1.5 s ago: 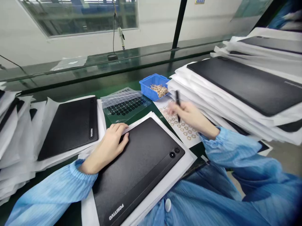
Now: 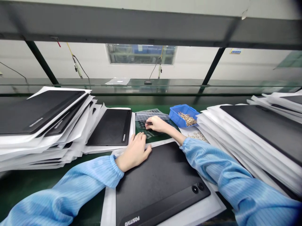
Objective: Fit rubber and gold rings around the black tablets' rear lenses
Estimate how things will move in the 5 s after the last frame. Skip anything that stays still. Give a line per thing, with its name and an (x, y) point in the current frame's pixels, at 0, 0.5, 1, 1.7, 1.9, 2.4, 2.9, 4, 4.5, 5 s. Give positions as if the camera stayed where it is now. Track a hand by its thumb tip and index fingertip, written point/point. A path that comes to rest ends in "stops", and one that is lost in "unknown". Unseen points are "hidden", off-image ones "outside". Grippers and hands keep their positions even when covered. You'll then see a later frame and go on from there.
black tweezers: (149, 124) (219, 176) (212, 179) (246, 180) (245, 187) (244, 194) (242, 191) (240, 188) (239, 186) (238, 184)
left hand: (150, 144)/(148, 141) (170, 166)/(170, 158) (189, 188)/(193, 186) (189, 192)/(199, 189) (188, 194)/(205, 189) (191, 198)/(204, 192) (191, 194)/(203, 191) stops
right hand: (144, 126)/(147, 127) (205, 180)/(209, 186) (203, 183)/(205, 189) (227, 171)/(218, 180) (243, 178)/(227, 189) (215, 184)/(218, 186) (216, 182)/(220, 187) (212, 180)/(217, 185) (214, 180)/(217, 183) (210, 179)/(215, 183)

